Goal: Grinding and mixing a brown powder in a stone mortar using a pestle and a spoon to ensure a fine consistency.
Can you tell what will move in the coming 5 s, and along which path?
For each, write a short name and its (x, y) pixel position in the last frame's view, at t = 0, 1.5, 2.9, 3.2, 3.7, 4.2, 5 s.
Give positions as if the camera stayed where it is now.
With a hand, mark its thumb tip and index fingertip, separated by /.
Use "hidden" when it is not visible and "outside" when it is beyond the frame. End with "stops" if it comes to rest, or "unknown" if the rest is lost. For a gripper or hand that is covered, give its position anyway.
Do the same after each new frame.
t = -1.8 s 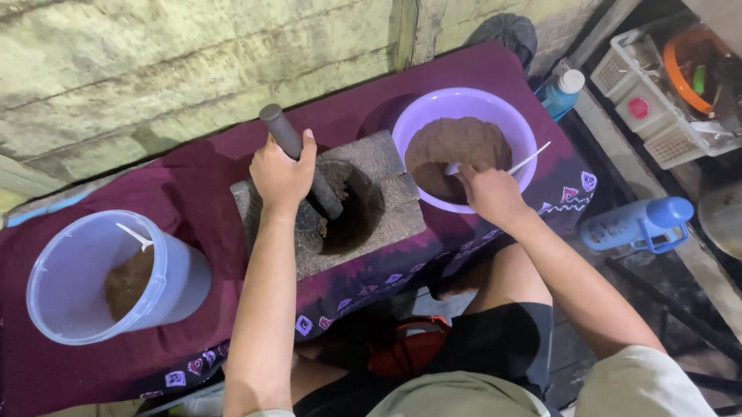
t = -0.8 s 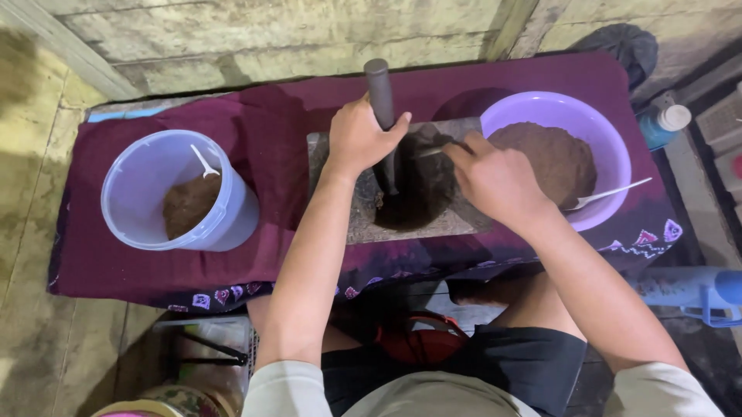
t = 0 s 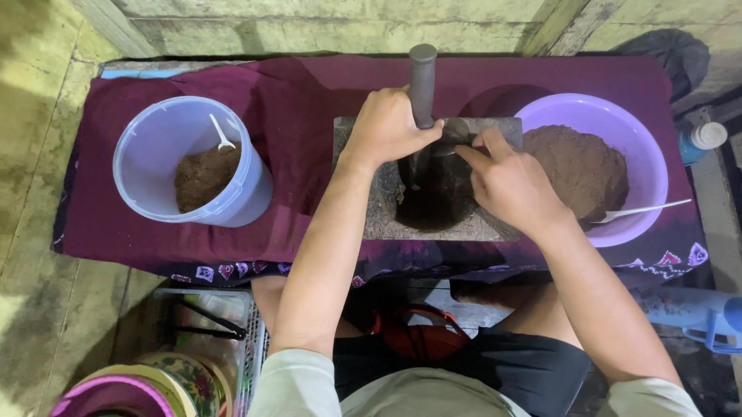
dark gray pestle: (420, 118) (397, 109) (398, 123) stops
metal spoon: (459, 148) (460, 167) (460, 182) (459, 198) (451, 202) (439, 196) (443, 201)
left hand: (442, 125)/(413, 124) (405, 82)/(395, 67) (399, 84)/(391, 81) (402, 83)/(393, 79) (402, 84)/(394, 79) (402, 80)/(394, 70) (405, 82)/(395, 70)
right hand: (482, 170)/(461, 147) (474, 175)/(462, 169) (465, 175)/(463, 175) (464, 190)/(462, 193) (457, 201)/(453, 198) (447, 204)/(443, 195) (450, 201)/(455, 203)

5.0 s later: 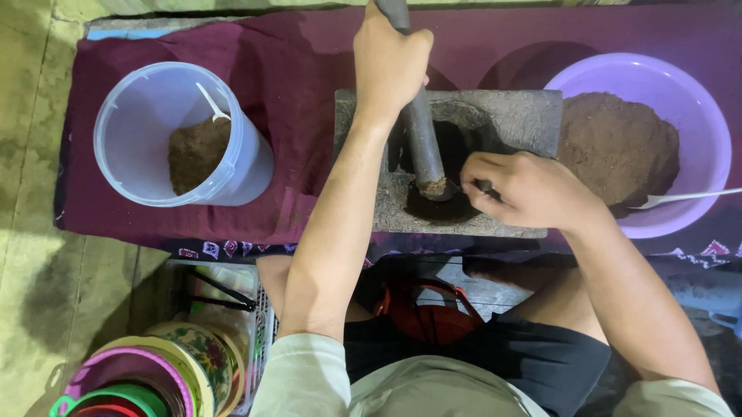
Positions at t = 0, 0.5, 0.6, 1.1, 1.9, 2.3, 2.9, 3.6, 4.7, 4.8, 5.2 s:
dark gray pestle: (412, 93) (412, 88) (410, 88) (412, 88) (409, 83) (410, 83) (409, 82) (400, 64) (408, 52) stops
metal spoon: (460, 186) (462, 177) (463, 173) (465, 173) (475, 149) (487, 165) (483, 166) (474, 165) (503, 150) (488, 129) (469, 118)
left hand: (420, 42)/(408, 27) (418, 43)/(406, 31) (418, 44)/(405, 32) (418, 43)/(407, 32) (418, 43)/(404, 30) (419, 42)/(408, 28) (417, 43)/(407, 27) (406, 24)/(356, 14) (410, 9)/outside (408, 12)/(380, 0) (405, 14)/(379, 1)
right hand: (467, 187)/(474, 188) (470, 177)/(478, 178) (469, 175)/(472, 173) (487, 172)/(471, 173) (482, 159)/(476, 153) (496, 155)/(493, 155) (506, 165)/(489, 168) (493, 166)/(473, 165) (507, 131)/(487, 128) (482, 126)/(472, 124) (510, 129)/(471, 112)

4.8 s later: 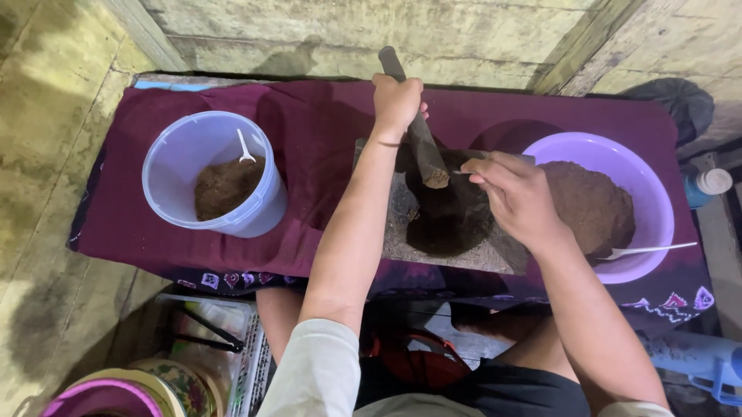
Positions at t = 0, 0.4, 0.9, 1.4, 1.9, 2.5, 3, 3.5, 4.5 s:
metal spoon: (478, 175) (462, 168) (458, 180) (462, 176) (462, 172) (444, 187) (458, 176) (459, 174) (458, 186)
right hand: (473, 172)/(465, 170) (494, 178)/(464, 163) (499, 190)/(459, 175) (500, 192)/(466, 174) (497, 190)/(465, 173) (478, 199)/(453, 190) (492, 191)/(463, 179) (487, 190)/(464, 177) (472, 186)/(465, 190)

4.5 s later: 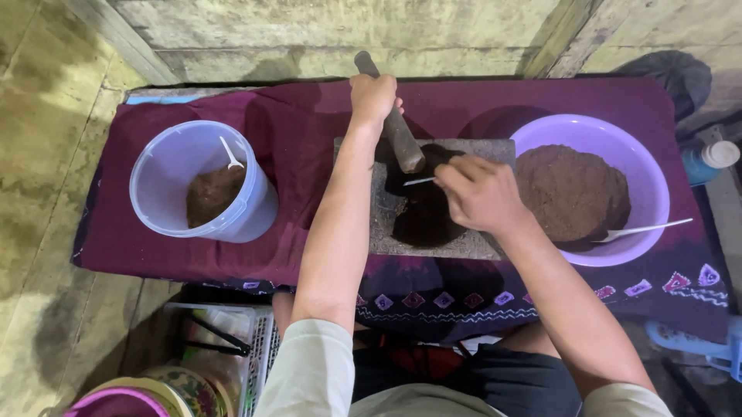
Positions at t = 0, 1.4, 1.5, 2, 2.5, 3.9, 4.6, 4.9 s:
metal spoon: (438, 177) (438, 164) (437, 166) (423, 176) (438, 166) (436, 193) (450, 201) (496, 175)
left hand: (388, 87)/(374, 81) (388, 85)/(367, 79) (388, 87)/(364, 80) (389, 87)/(371, 79) (388, 89)/(365, 79) (387, 84)/(381, 79) (389, 88)/(364, 83) (389, 87)/(392, 95)
right hand: (453, 176)/(446, 180) (449, 160)/(451, 174) (457, 166)/(450, 177) (447, 181)/(431, 178) (462, 166)/(450, 175) (436, 188)/(444, 190) (425, 190)/(457, 195) (471, 182)/(466, 161)

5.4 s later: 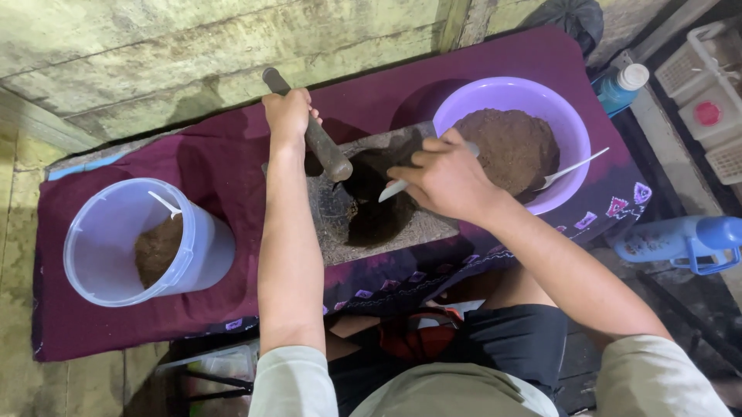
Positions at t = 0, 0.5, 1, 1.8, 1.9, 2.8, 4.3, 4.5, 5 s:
dark gray pestle: (306, 124) (308, 122) (307, 124) (304, 119) (302, 119) (294, 129) (353, 212) (363, 203) (365, 215)
metal spoon: (415, 178) (514, 166) (526, 174) (525, 194) stops
left hand: (306, 99)/(307, 103) (309, 97)/(300, 98) (307, 98)/(299, 98) (295, 83)/(281, 80) (292, 82)/(280, 78) (282, 90)/(271, 93) (355, 184)/(346, 237) (371, 172)/(366, 213) (374, 186)/(369, 229)
right hand: (403, 184)/(396, 176) (500, 138)/(494, 132) (535, 176)/(532, 166) (394, 125)/(394, 103) (372, 120)/(381, 119) (362, 156)/(393, 141) (364, 165)/(395, 148) stops

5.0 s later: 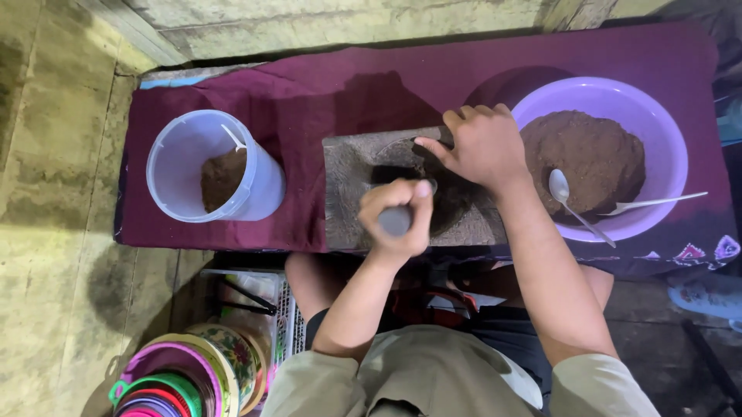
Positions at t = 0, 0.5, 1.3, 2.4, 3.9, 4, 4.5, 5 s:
dark gray pestle: (407, 206) (398, 219) (401, 207) (402, 207) (401, 206) (404, 210) (404, 212) (404, 216)
left hand: (423, 180)/(408, 220) (406, 203)/(393, 249) (410, 184)/(392, 225) (406, 184)/(393, 226) (399, 187)/(390, 228) (401, 192)/(392, 233) (408, 198)/(393, 236) (414, 201)/(397, 240)

